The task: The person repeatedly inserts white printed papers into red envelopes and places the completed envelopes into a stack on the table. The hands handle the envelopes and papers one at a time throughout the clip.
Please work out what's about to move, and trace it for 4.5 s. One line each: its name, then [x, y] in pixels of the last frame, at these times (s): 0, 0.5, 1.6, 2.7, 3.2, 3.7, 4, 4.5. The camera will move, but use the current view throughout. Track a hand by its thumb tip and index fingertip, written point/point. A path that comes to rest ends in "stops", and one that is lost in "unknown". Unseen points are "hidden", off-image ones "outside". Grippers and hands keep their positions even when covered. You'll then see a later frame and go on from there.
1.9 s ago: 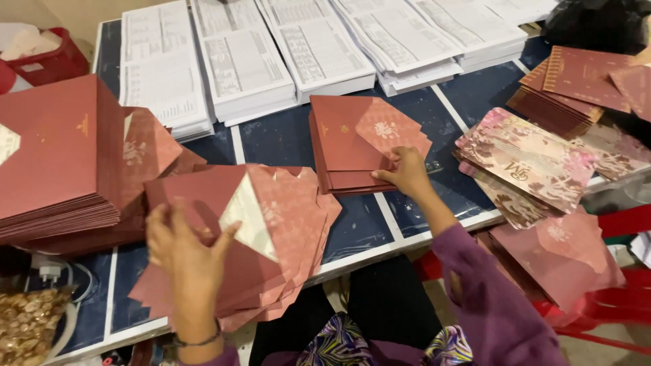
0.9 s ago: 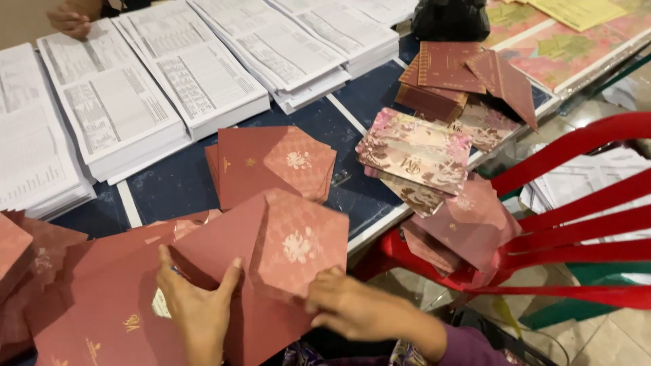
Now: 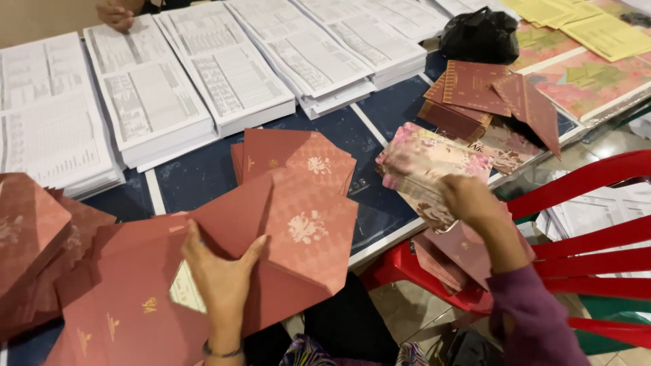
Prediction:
red envelope: [273, 244] [291, 234] [156, 291] [151, 299] [151, 299] [151, 299] [151, 299] hidden
red envelope: [295, 161] [295, 161] [293, 169] [266, 246] [279, 249] [289, 248] [300, 261] [160, 299]
floral printed invitation card: [432, 175] [383, 217] [181, 284] [180, 289] [180, 289] [180, 289] [180, 289] hidden
floral printed invitation card: hidden [437, 170] [437, 170] [437, 166] [430, 169] [346, 237] [316, 258] [181, 289]
left hand: [263, 237]/[188, 221] [294, 228]/[218, 204] [169, 274]/[81, 259] [250, 244]/[173, 222] [282, 239]/[202, 216] [287, 241]/[213, 218] [298, 253]/[228, 229] [158, 293]/[108, 267]
right hand: [443, 190]/[442, 198] [420, 231]/[432, 201] [295, 205]/[311, 187] [436, 194]/[456, 192] [481, 193]/[475, 187] [390, 242]/[392, 229] [331, 270]/[333, 241] [305, 217]/[321, 190]

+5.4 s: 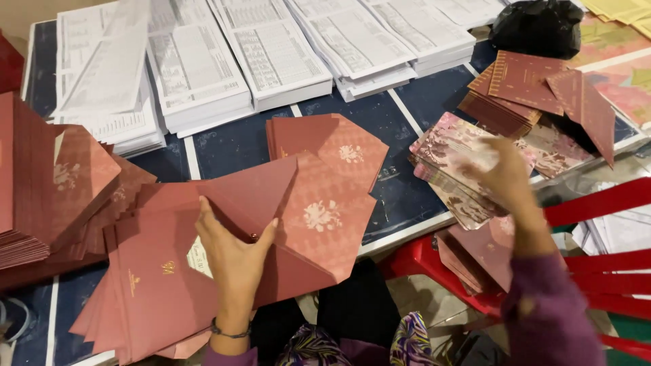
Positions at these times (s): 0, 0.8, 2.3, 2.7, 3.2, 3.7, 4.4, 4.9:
red envelope: [287, 229] [290, 229] [295, 240] [193, 253] [174, 264] stops
red envelope: [325, 144] [325, 144] [325, 144] [326, 158] [301, 231] [282, 228] [296, 230] [306, 235]
floral printed invitation card: [468, 153] [469, 155] [307, 239] [210, 249] [198, 250] stops
floral printed invitation card: hidden hidden [466, 164] [466, 164] [466, 164] [467, 159] [445, 175] [368, 225]
left hand: [276, 225]/[200, 198] [276, 220]/[205, 199] [293, 236]/[219, 202] [198, 255]/[149, 226] [298, 224]/[218, 193] [269, 220]/[190, 201] [297, 217]/[220, 195] [307, 229]/[231, 195]
right hand: [457, 163]/[473, 145] [481, 171]/[474, 170] [330, 237]/[334, 210] [334, 197]/[346, 183] [322, 289]/[330, 283] [461, 187]/[493, 192] [499, 206]/[492, 205] [413, 228]/[417, 202]

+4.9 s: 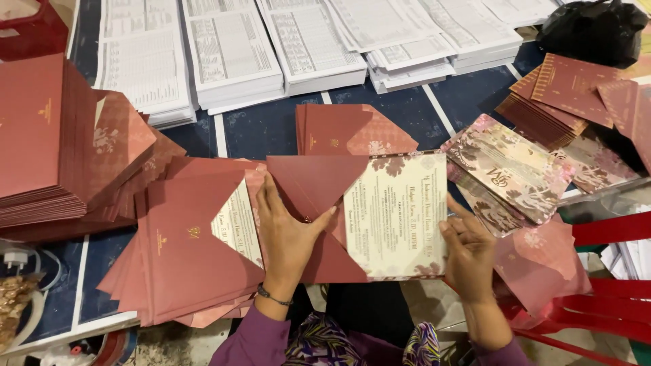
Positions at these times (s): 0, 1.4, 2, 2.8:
red envelope: [336, 219] [326, 214] [236, 219] [215, 230]
red envelope: [354, 134] [354, 134] [356, 147] [309, 223]
floral printed invitation card: [397, 217] [342, 214] [249, 216] [233, 222]
left hand: [335, 213]/[265, 171] [290, 218]/[260, 196] [226, 230]/[207, 211] [304, 210]/[240, 174]
right hand: [441, 226]/[449, 199] [359, 220]/[362, 197] [361, 186]/[370, 179] [493, 184]/[519, 166]

